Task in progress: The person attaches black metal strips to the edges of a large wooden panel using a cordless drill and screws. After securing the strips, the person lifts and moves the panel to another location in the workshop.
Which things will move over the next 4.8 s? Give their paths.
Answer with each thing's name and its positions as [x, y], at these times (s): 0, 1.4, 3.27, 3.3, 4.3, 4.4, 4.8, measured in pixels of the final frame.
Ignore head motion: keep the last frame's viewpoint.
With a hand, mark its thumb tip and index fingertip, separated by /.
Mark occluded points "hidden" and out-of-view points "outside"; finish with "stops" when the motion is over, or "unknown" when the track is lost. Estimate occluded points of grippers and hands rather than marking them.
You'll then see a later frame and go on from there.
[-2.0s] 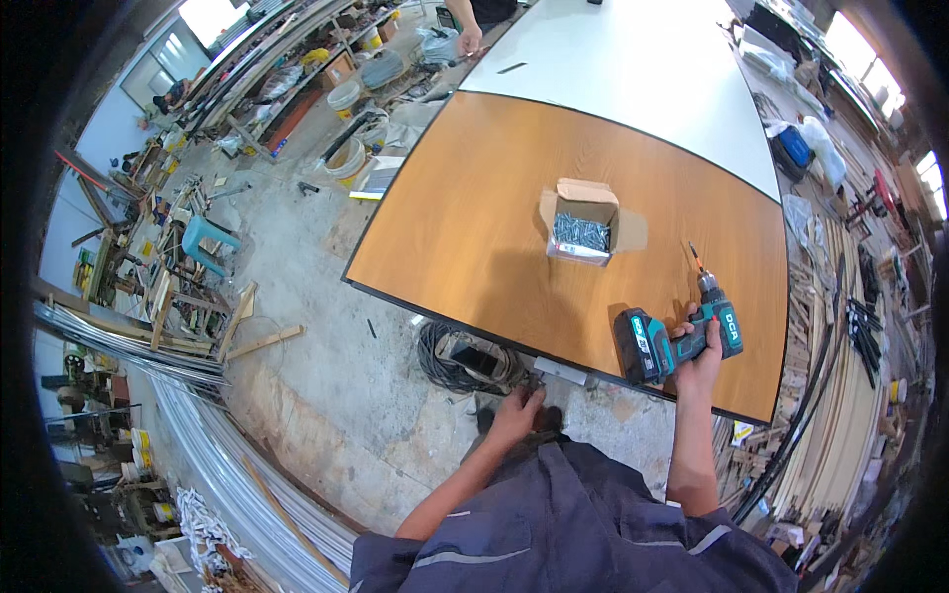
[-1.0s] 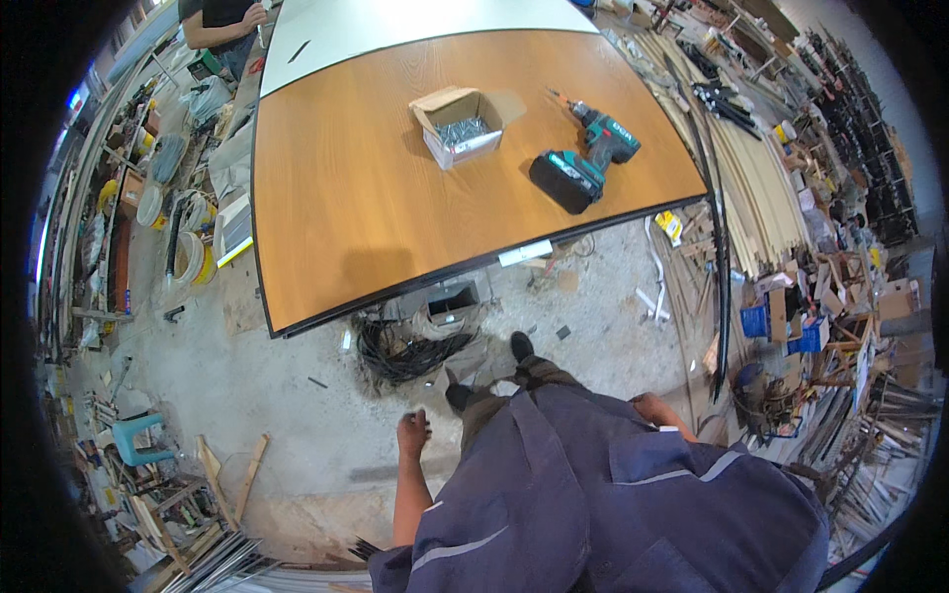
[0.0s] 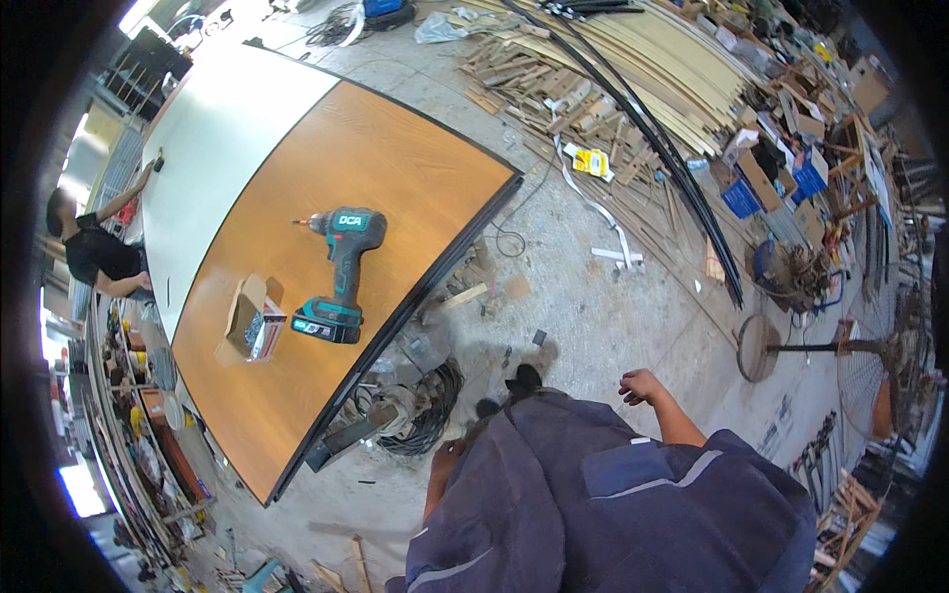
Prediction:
left hand: [463, 440]/[456, 441] [557, 173]/[545, 177] [446, 38]/[447, 46] [445, 37]/[447, 45] [511, 12]/[512, 19] [514, 19]/[514, 25] [524, 47]/[524, 53]
right hand: [621, 383]/[618, 382] [642, 254]/[640, 260] [561, 16]/[561, 18] [562, 13]/[562, 13] [547, 9]/[549, 12] [543, 10]/[545, 13] [538, 12]/[540, 11]

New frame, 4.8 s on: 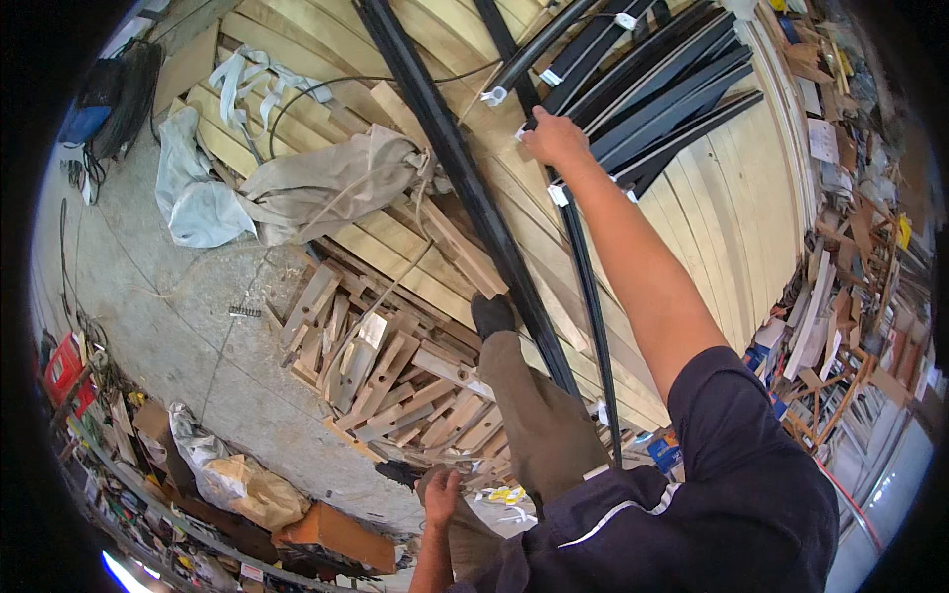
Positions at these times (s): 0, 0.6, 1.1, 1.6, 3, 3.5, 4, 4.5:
black metal strip with white end pieces: [694, 133] [694, 133] [694, 133] [694, 133] [623, 223] [586, 334] [568, 358] [590, 366]
bunch of black metal strips: hidden hidden hidden [660, 144] [660, 144] [660, 144] [676, 166] [673, 161]
left hand: [453, 474]/[453, 473] [448, 437]/[452, 436] [456, 403]/[460, 402] [451, 353]/[447, 352] [547, 332]/[533, 295] [484, 400]/[493, 364] [461, 402]/[480, 369] [480, 419]/[502, 374]
right hand: [529, 137]/[538, 111] [525, 124]/[549, 106] [557, 146]/[567, 140] [663, 215]/[666, 216] [615, 184]/[623, 158] [623, 220]/[634, 211] [638, 209]/[659, 212] [627, 202]/[661, 201]

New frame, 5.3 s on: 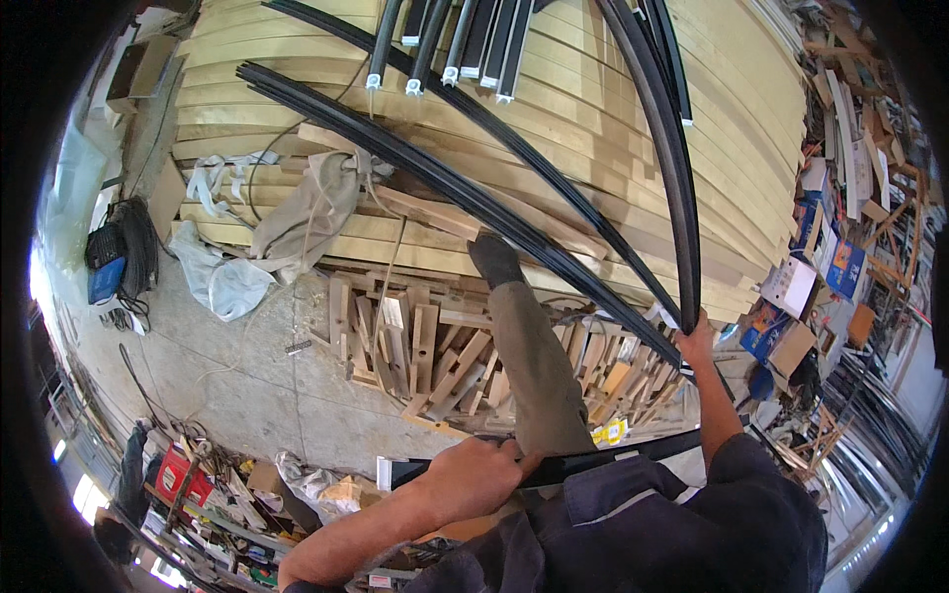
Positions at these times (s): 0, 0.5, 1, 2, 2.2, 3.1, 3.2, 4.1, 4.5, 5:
black metal strip with white end pieces: [581, 464] [589, 484] [416, 429] outside outside outside outside [621, 591] outside [620, 587]
bunch of black metal strips: [672, 160] [614, 160] [614, 160] hidden hidden hidden hidden hidden hidden hidden
left hand: [509, 488]/[535, 453] [499, 531]/[508, 495] [471, 590]/[440, 568] outside outside outside outside [662, 584]/[661, 579] outside outside
right hand: [680, 331]/[699, 307] [673, 301]/[675, 276] [481, 360]/[473, 340] outside/[426, 589] outside outside outside outside outside outside

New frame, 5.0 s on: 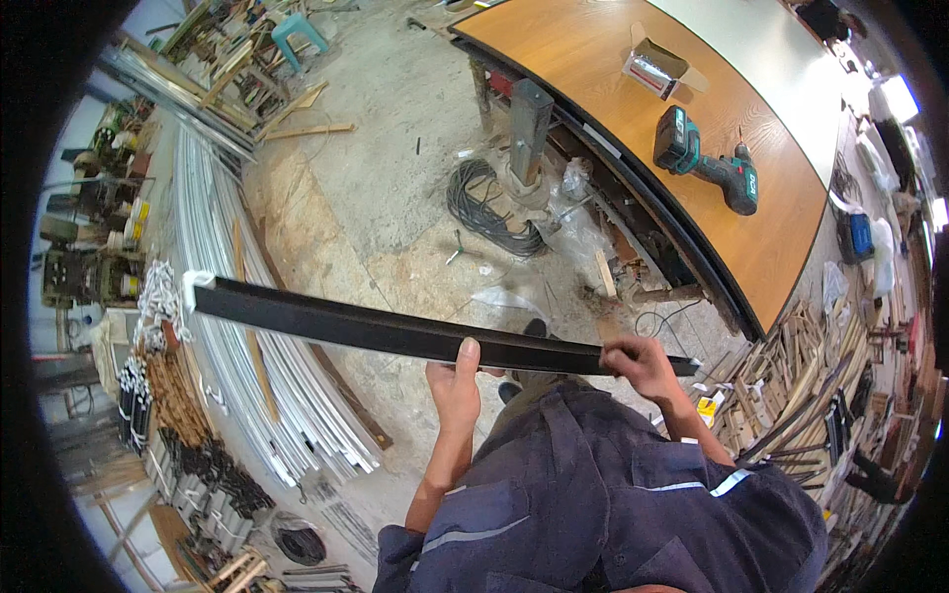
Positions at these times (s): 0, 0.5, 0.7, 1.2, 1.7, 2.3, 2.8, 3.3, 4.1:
black metal strip with white end pieces: [437, 341] [472, 170] [519, 126] [599, 153] [592, 140] [607, 152] [582, 171] [499, 241] [494, 253]
left hand: [471, 342]/[473, 335] [492, 167]/[502, 179] [550, 127]/[552, 116] [461, 43]/[483, 60] [466, 32]/[489, 42] [483, 28]/[493, 40] [461, 28]/[462, 38] [566, 6]/[567, 16] [678, 75]/[682, 74]
right hand: [609, 358]/[604, 358] [649, 300]/[612, 284] [690, 263]/[676, 246] [733, 312]/[725, 303] [739, 296]/[733, 294] [735, 287]/[726, 276] [692, 345]/[680, 327] [599, 422]/[599, 403] [566, 390]/[564, 376]

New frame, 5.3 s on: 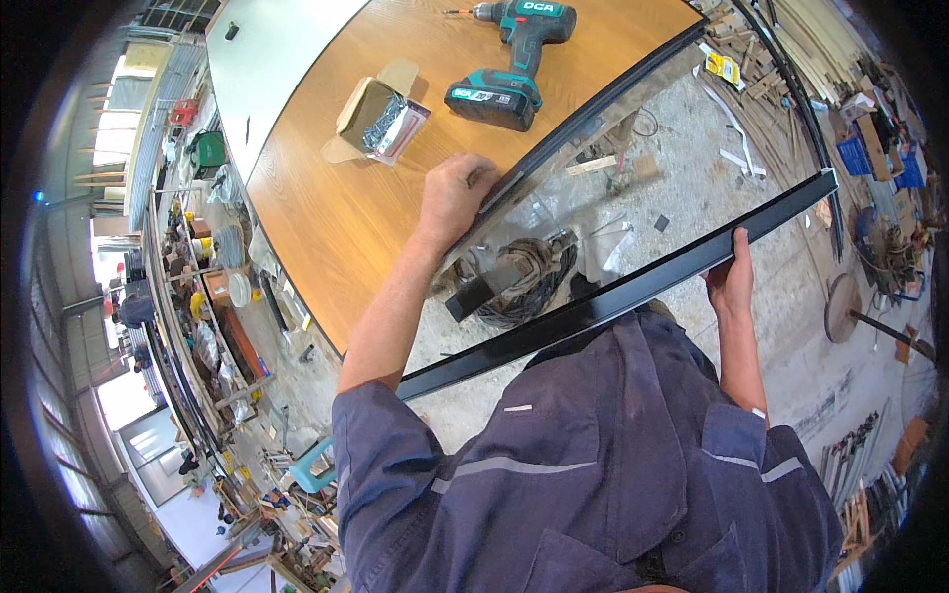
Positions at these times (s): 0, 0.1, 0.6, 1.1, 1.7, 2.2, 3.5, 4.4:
black metal strip with white end pieces: [615, 299] [615, 299] [612, 293] [535, 194] [519, 187] [492, 212] [513, 197] [519, 201]
left hand: [489, 173]/[487, 166] [494, 179]/[492, 173] [460, 231]/[455, 221] [377, 361]/[399, 353] [378, 329]/[389, 312] [381, 329]/[391, 314] [375, 331]/[403, 319] [372, 337]/[398, 324]
right hand: [739, 230]/[722, 234] [738, 228]/[721, 233] [739, 217]/[721, 218] [621, 127]/[601, 135] [591, 113]/[576, 124] [599, 111]/[585, 123] [612, 114]/[595, 140] [615, 117]/[595, 128]

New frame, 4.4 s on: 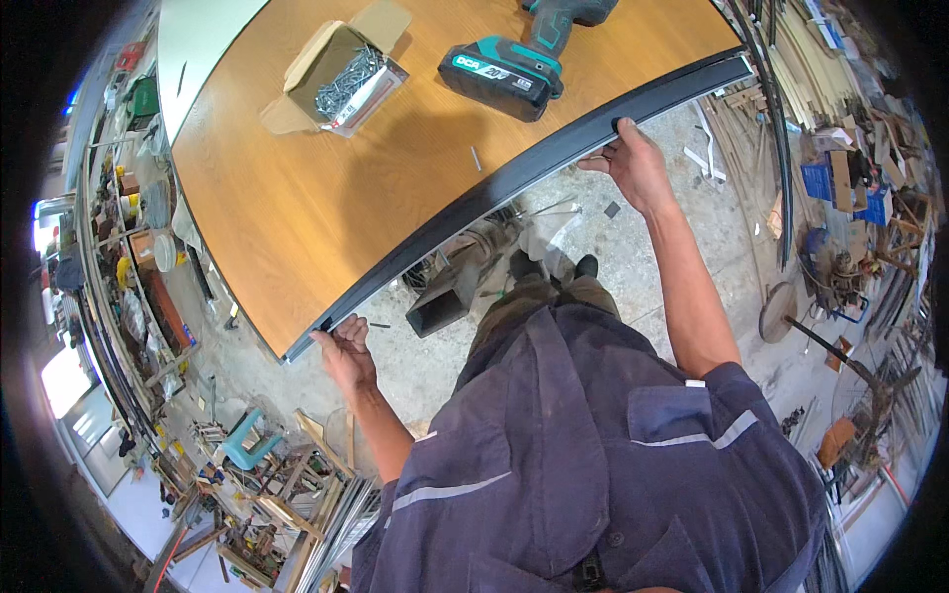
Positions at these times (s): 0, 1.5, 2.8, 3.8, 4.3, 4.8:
black metal strip with white end pieces: [492, 191] [493, 182] [476, 201] [515, 153] [538, 125] [543, 137]
left hand: [310, 334]/[337, 316] [338, 312]/[362, 299] [343, 308]/[378, 299] [332, 304]/[347, 297] [268, 330]/[280, 334] [234, 333]/[247, 367]
right hand: [620, 116]/[592, 121] [615, 119]/[590, 118] [616, 155]/[598, 157] [644, 124]/[627, 124] [687, 68]/[672, 71] [702, 58]/[687, 75]

